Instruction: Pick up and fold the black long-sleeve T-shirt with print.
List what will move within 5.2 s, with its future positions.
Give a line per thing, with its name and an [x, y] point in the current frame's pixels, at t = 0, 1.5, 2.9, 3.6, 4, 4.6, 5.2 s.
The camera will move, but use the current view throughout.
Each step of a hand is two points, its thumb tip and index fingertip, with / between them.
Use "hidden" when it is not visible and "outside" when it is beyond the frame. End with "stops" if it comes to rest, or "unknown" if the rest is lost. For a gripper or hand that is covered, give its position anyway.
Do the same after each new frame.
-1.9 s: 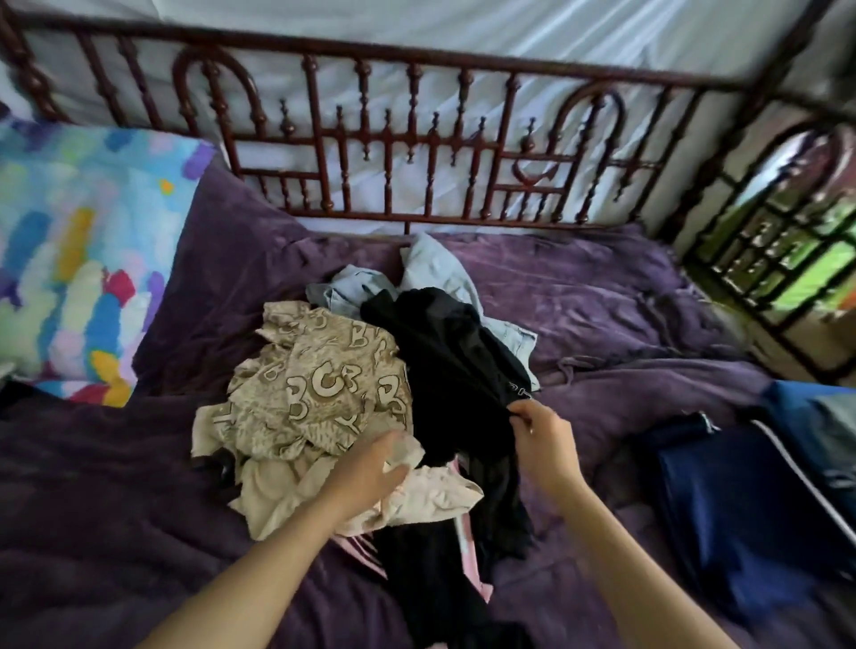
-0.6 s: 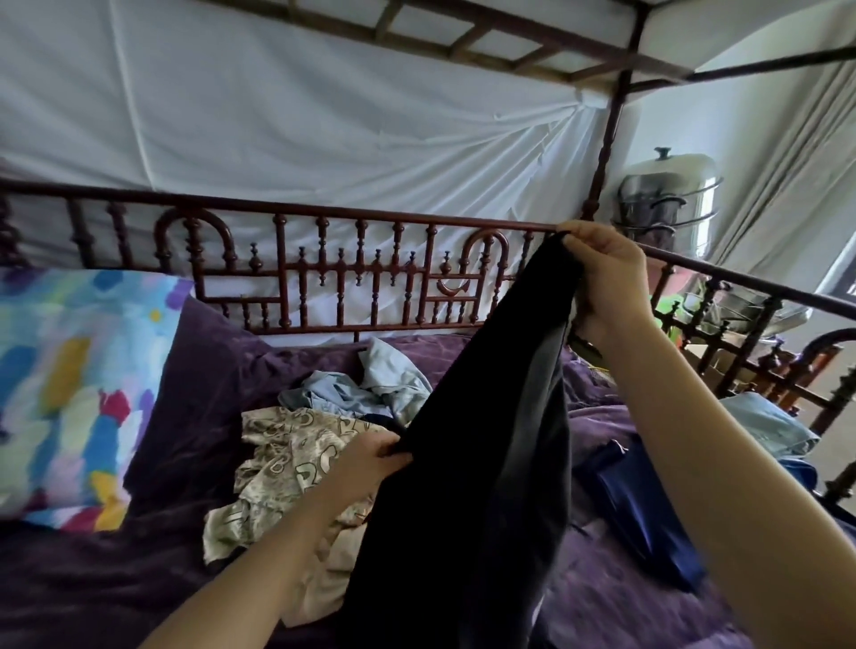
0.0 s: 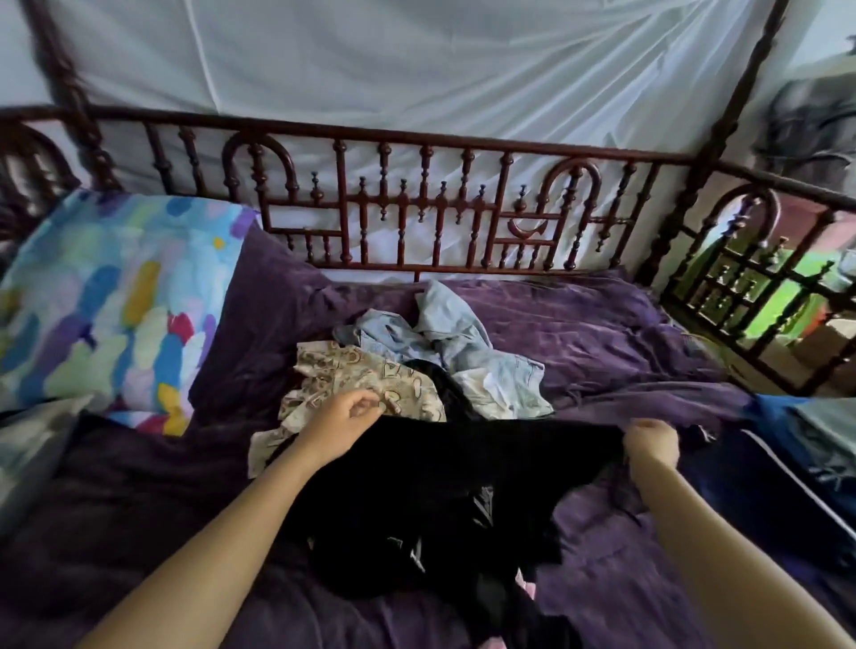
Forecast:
black long-sleeve printed T-shirt: [448, 488] [503, 473] [536, 559] [528, 543] [540, 549] [551, 419] [570, 232]
left hand: [379, 407]/[383, 398] [358, 514]/[363, 523] [457, 516]/[459, 523] [470, 582]/[462, 569] [462, 584]/[461, 589] [501, 362]/[489, 317] outside
right hand: [624, 427]/[614, 429] [599, 455]/[599, 463] outside [581, 545]/[606, 522] [589, 543]/[595, 551] [582, 306]/[587, 293] outside

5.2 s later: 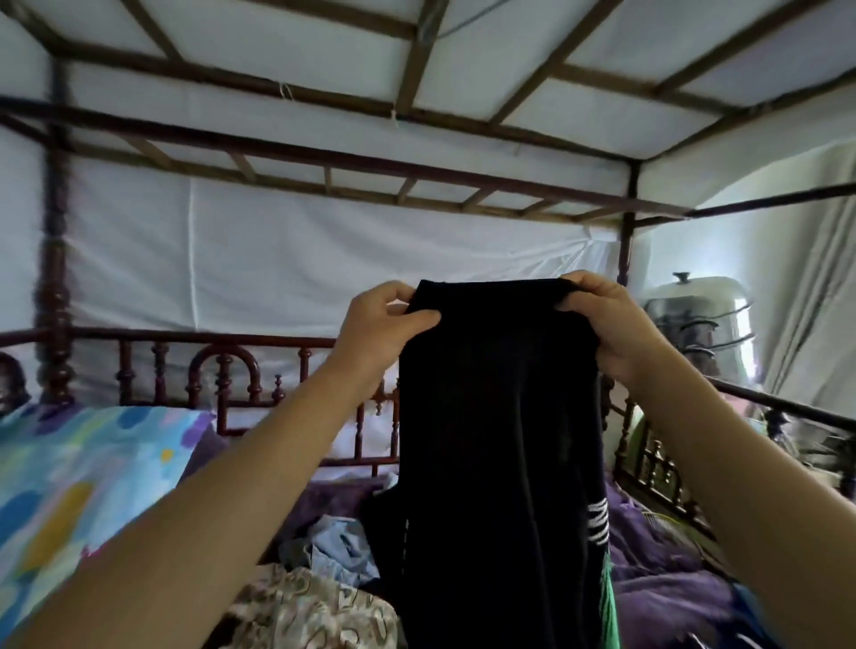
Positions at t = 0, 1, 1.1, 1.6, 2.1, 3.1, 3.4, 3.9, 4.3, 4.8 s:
black long-sleeve printed T-shirt: [506, 468] [335, 448] [334, 448] [332, 534] outside [308, 595] outside outside outside outside
left hand: [439, 316]/[434, 312] [234, 527]/[221, 517] [212, 503]/[226, 476] [187, 418]/[200, 396] [139, 639]/[125, 625] [219, 488]/[172, 467] outside outside outside outside
right hand: [545, 308]/[549, 295] [370, 201]/[351, 180] [393, 210]/[373, 191] [480, 334]/[471, 328] [452, 539]/[450, 546] [378, 505]/[406, 461] outside outside outside outside

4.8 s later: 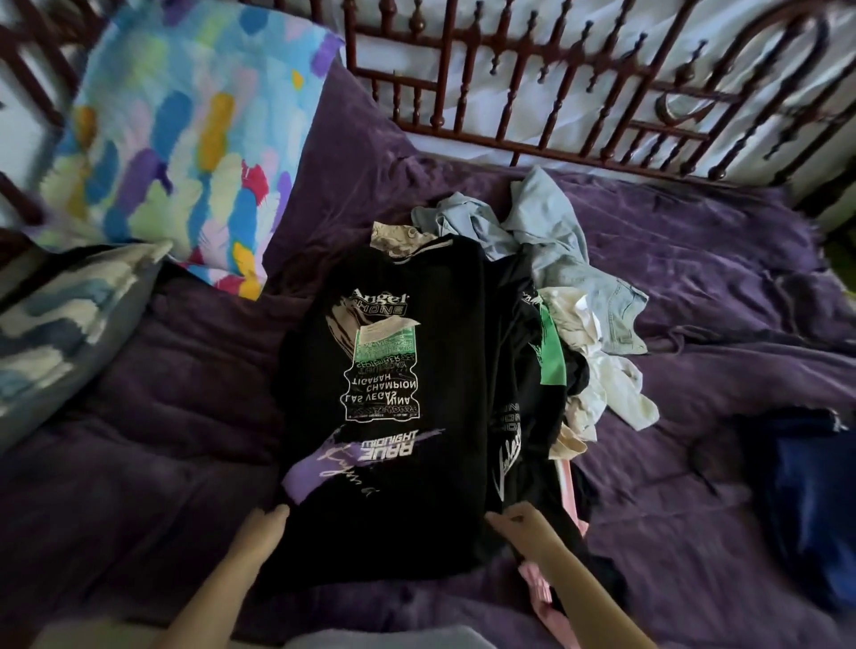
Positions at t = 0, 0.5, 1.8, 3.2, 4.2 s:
black long-sleeve printed T-shirt: [415, 408] [425, 399] [455, 412] [423, 400] [445, 436]
left hand: [280, 508]/[280, 525] [322, 496]/[300, 483] [422, 503]/[405, 483] [319, 484]/[288, 461] [366, 563]/[341, 553]
right hand: [483, 520]/[506, 524] [542, 442]/[538, 430] [555, 454]/[551, 437] [480, 507]/[510, 485] [594, 607]/[638, 619]

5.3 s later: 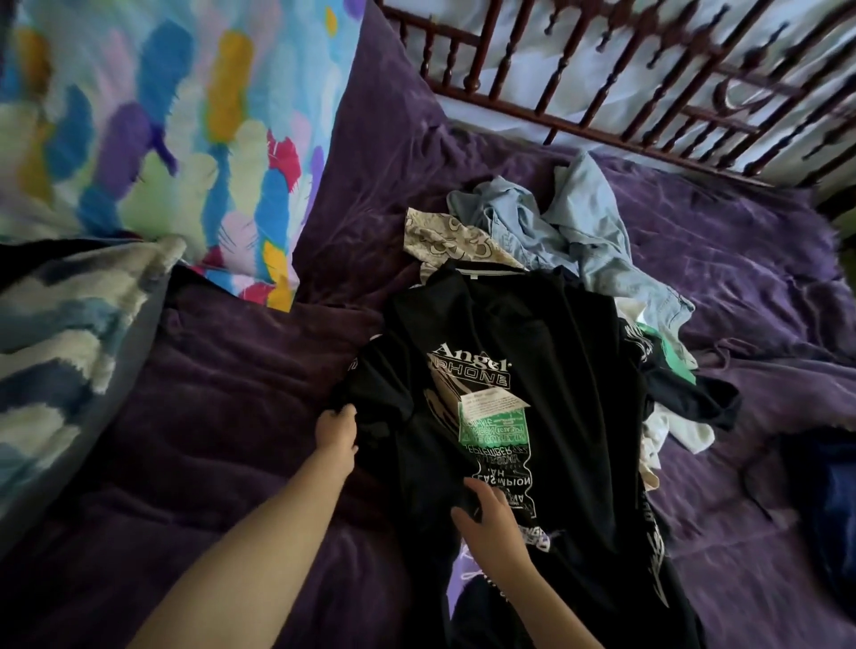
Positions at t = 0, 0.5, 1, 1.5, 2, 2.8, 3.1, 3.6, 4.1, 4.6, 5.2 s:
black long-sleeve printed T-shirt: [515, 448] [497, 447] [504, 448] [480, 443] [487, 486] [521, 468] [537, 456] [525, 413] [560, 406] [578, 422] [550, 429]
left hand: [350, 410]/[348, 410] [157, 397]/[106, 371] outside outside [125, 363]/[118, 347] [433, 459]/[413, 445] [474, 467]/[447, 438] [553, 419]/[533, 407] [555, 415]/[545, 408] [547, 424]/[540, 434] [500, 429]/[504, 393]
right hand: [452, 506]/[461, 472] [445, 500]/[447, 470] [478, 507]/[472, 486] [414, 509]/[413, 488] [298, 506]/[312, 433] [624, 517]/[616, 508] [679, 479]/[669, 478] [713, 401]/[698, 407] [753, 370]/[761, 370] [596, 476]/[586, 466] [620, 419]/[635, 371]

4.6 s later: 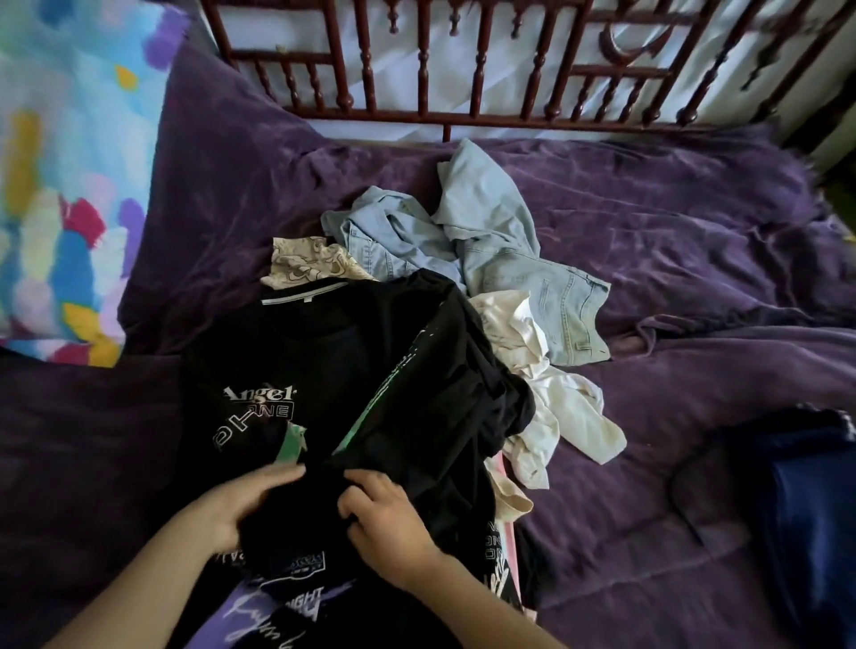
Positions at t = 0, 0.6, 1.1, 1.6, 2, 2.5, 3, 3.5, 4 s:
black long-sleeve printed T-shirt: [354, 455] [330, 465] [340, 469] [328, 475] [341, 478] [326, 448] [332, 434] [296, 490] [325, 539]
left hand: [309, 462]/[318, 473] [212, 479]/[230, 434] [203, 513]/[218, 475] [191, 528]/[222, 493] [243, 546]/[235, 514] [206, 371]/[179, 362] [179, 345]/[176, 337] [92, 405]/[93, 395] [109, 583]/[126, 576]
right hand: [354, 522]/[342, 511] [461, 439]/[478, 380] [509, 448]/[490, 393] [476, 511]/[449, 465] [466, 539]/[430, 463] [404, 325]/[416, 287] [473, 305]/[472, 297] [512, 356]/[501, 345] [530, 493]/[511, 475]

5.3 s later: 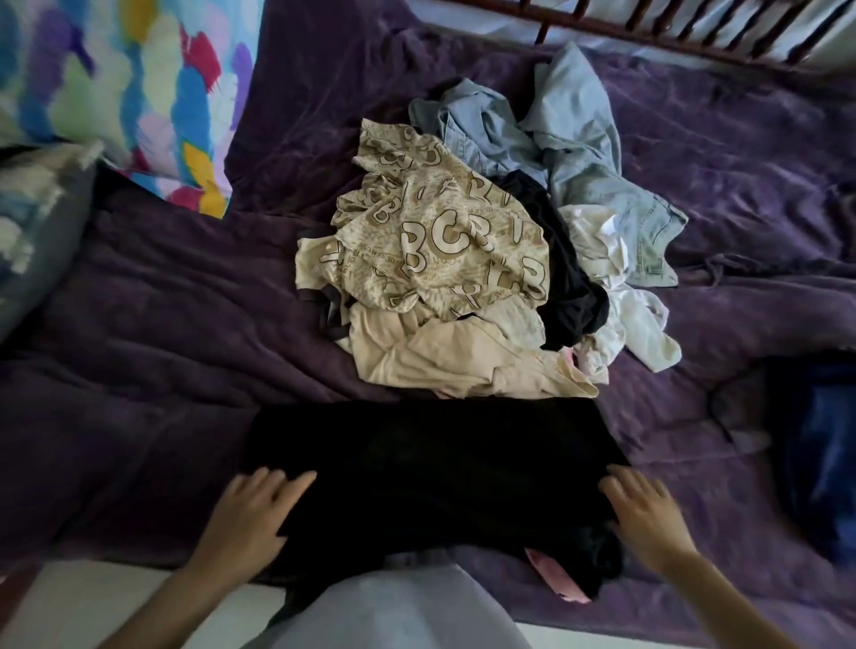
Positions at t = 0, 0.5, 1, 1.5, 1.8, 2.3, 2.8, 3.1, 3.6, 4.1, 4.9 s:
black long-sleeve printed T-shirt: [435, 475] [433, 486] [416, 491] [417, 488] [429, 487] [336, 512] [318, 491] [323, 484] [311, 464] [355, 475] outside
left hand: [287, 555]/[308, 475] [351, 505]/[342, 474] [368, 533]/[364, 476] [364, 538]/[363, 479] [371, 527]/[367, 483] [287, 439]/[298, 440] [243, 451]/[221, 413] [258, 619]/[274, 502] [255, 507]/[269, 433] [314, 501]/[354, 473] [814, 507]/outside
right hand: [607, 578]/[598, 500] [571, 481]/[586, 467] [531, 492]/[536, 481] [559, 473]/[582, 465] [569, 460]/[570, 446] [296, 505]/[289, 477] [313, 536]/[301, 482] [346, 579]/[360, 483] [376, 564]/[346, 472] [418, 559]/[397, 507] outside

